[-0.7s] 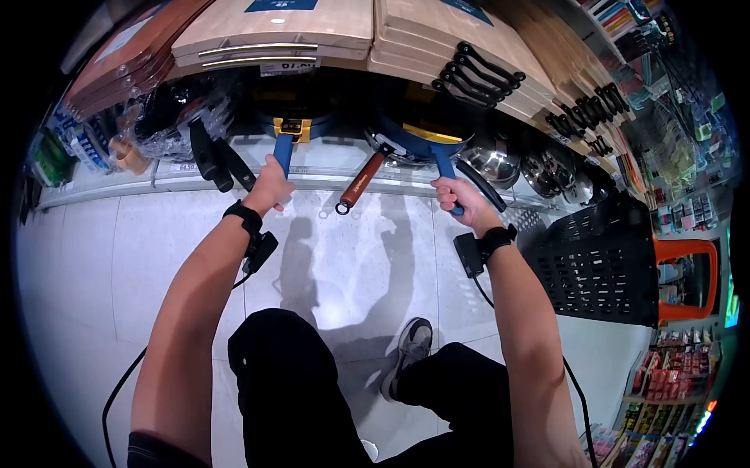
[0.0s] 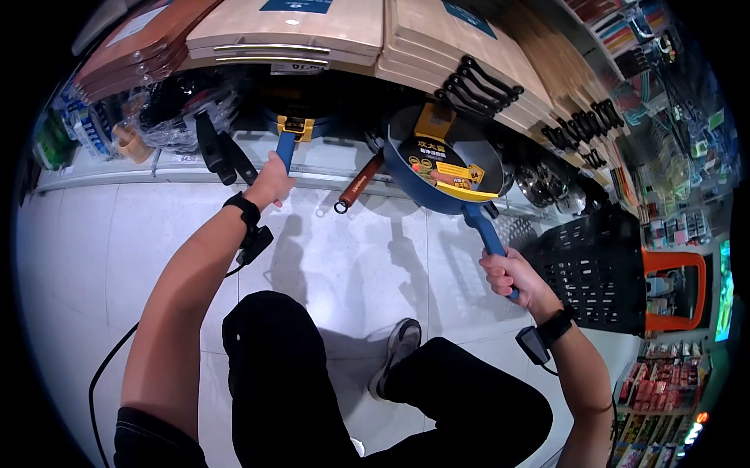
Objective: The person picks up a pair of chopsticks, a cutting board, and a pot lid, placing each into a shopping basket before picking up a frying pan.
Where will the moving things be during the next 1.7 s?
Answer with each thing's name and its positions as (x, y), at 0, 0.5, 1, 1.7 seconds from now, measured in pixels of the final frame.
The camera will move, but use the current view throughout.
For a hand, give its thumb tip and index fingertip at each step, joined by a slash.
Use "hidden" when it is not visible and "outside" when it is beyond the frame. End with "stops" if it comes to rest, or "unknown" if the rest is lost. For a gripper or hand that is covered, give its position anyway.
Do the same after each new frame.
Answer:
blue frying pan with yellow label: (445, 161) (425, 199) (399, 205) (402, 197)
left hand: (293, 179)/(277, 164) (352, 146)/(336, 156) (323, 191)/(334, 169) (325, 191)/(333, 166)
right hand: (484, 264)/(490, 261) (492, 326)/(501, 319) (487, 327)/(493, 322) (494, 290)/(493, 279)

